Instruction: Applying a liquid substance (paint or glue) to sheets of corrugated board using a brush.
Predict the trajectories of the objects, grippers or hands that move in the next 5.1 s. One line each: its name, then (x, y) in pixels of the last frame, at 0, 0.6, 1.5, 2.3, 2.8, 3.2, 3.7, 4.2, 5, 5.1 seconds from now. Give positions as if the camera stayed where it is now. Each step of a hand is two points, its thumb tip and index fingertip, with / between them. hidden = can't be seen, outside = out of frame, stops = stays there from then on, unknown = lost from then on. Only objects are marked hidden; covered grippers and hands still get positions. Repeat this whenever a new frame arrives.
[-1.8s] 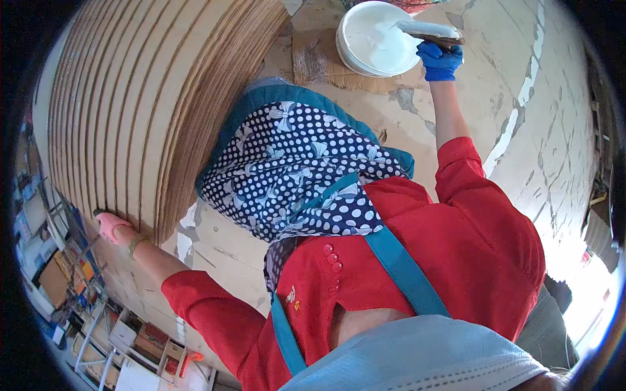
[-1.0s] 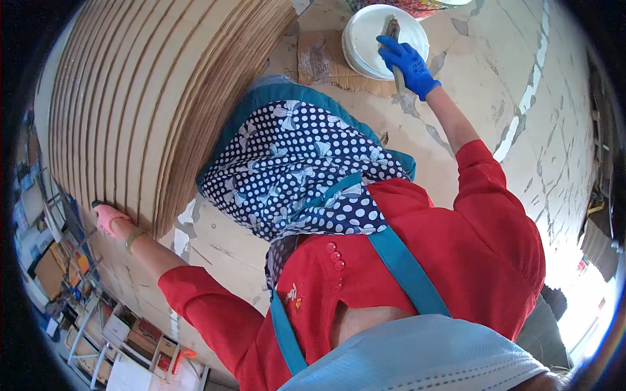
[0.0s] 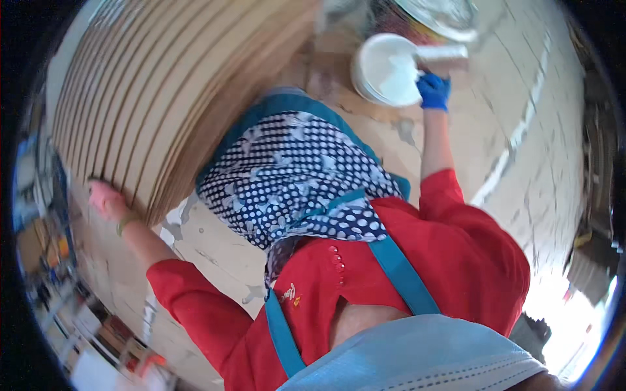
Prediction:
wide wooden-handled brush: (440, 62) outside outside (169, 20) outside (157, 18) outside (124, 85) (141, 22) (153, 44)
left hand: (96, 174)/(102, 189) (93, 151)/(101, 160) (87, 147)/(93, 159) (86, 142)/(93, 156) (88, 140)/(95, 155) (89, 134)/(94, 152) (88, 146)/(98, 155) (90, 132)/(100, 140) (94, 107)/(103, 117) (92, 112)/(101, 121)
right hand: (451, 71)/(446, 62) outside outside outside outside outside unknown

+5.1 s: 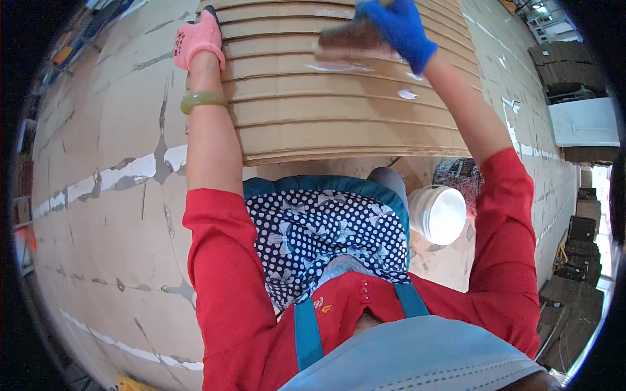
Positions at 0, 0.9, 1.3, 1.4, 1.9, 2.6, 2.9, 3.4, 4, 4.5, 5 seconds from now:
wide wooden-handled brush: (352, 41) (344, 69) (339, 85) (329, 8) (338, 96) (313, 56) (314, 107) (319, 146) outside (389, 11) (435, 33)
left hand: (207, 11)/(195, 31) outside/(206, 19) (219, 2)/(203, 23) outside/(205, 19) outside/(204, 18) (207, 2)/(196, 21) (203, 1)/(192, 21) (206, 2)/(191, 23) (210, 1)/(195, 25) outside/(202, 19) (204, 5)/(194, 26)
right hand: (361, 5)/(367, 19) outside (339, 61)/(345, 66) outside (339, 83)/(352, 87) (318, 45)/(331, 40) (315, 102)/(319, 87) (326, 119)/(330, 117) outside outside (446, 2)/(443, 8)

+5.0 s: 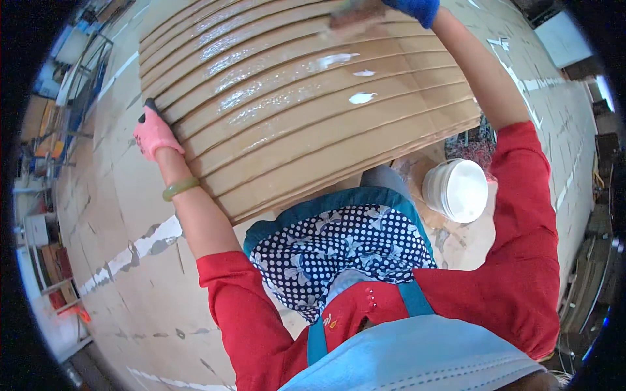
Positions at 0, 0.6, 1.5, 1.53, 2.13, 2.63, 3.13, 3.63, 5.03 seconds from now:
wide wooden-handled brush: (357, 17) (399, 80) (334, 30) (334, 51) (323, 11) (266, 9) (312, 50) outside (388, 76)
left hand: (147, 100)/(151, 117) (145, 103)/(149, 122) (148, 97)/(150, 115) (146, 99)/(148, 117) (149, 94)/(150, 111) (146, 93)/(150, 110) (274, 39)/(241, 21) outside (367, 32)/(353, 36)
right hand: outside (398, 37)/(396, 45) outside/(342, 12) (332, 12)/(348, 26) outside outside (299, 31)/(292, 36) outside outside

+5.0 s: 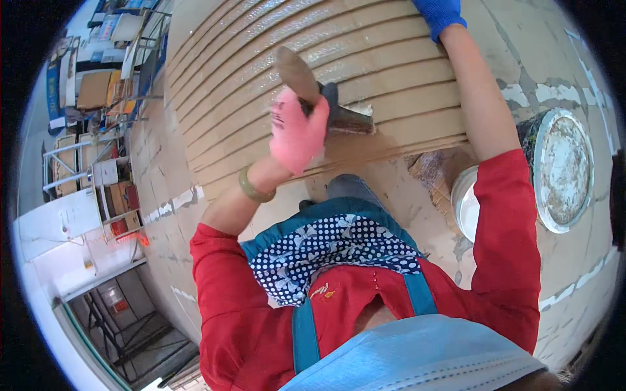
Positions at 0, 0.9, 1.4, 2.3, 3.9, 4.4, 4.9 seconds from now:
wide wooden-handled brush: (337, 114) (273, 23) (363, 119) outside (296, 179) (292, 176) (263, 180)
left hand: (308, 72)/(300, 75) outside (349, 98)/(334, 89) outside (258, 169)/(260, 165) (262, 156)/(257, 149) (226, 160)/(225, 158)

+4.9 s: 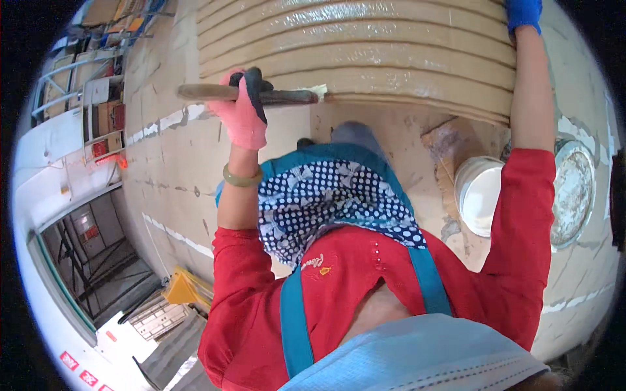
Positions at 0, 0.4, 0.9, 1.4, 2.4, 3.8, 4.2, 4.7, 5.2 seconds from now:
wide wooden-handled brush: (282, 97) (291, 63) outside outside (438, 76) (350, 46) (300, 62) (249, 85) (295, 75)
left hand: (244, 64)/(243, 64) (253, 38)/(254, 38) outside unknown

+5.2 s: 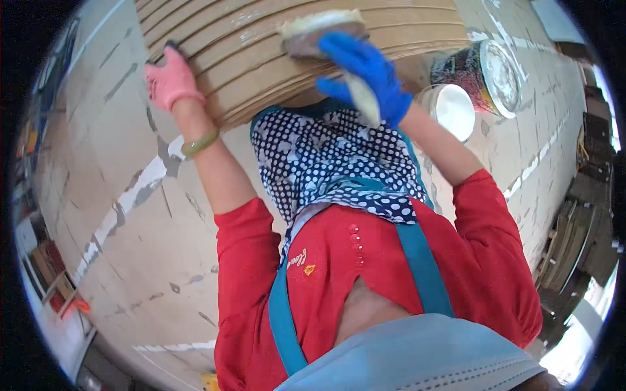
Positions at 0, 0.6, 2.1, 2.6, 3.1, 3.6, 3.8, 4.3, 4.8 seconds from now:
stack of corrugated cardboard sheets: (284, 29) (284, 29) (280, 29) (273, 24) (282, 36) (244, 24) (270, 31) (268, 37) (255, 25)
left hand: (172, 44)/(154, 66) (161, 50)/(145, 69) (158, 119)/(144, 136) (143, 125)/(145, 122) (144, 127)/(144, 141) (118, 144)/(136, 148) (138, 139)/(149, 127) (147, 129)/(149, 137) (127, 134)/(136, 135)
right hand: (336, 71)/(329, 54) outside (474, 33)/(469, 29) (460, 17)/(450, 18) (469, 18)/(460, 26) (472, 13)/(463, 24) (462, 24)/(453, 25) (460, 20)/(455, 26) (471, 23)/(470, 35)

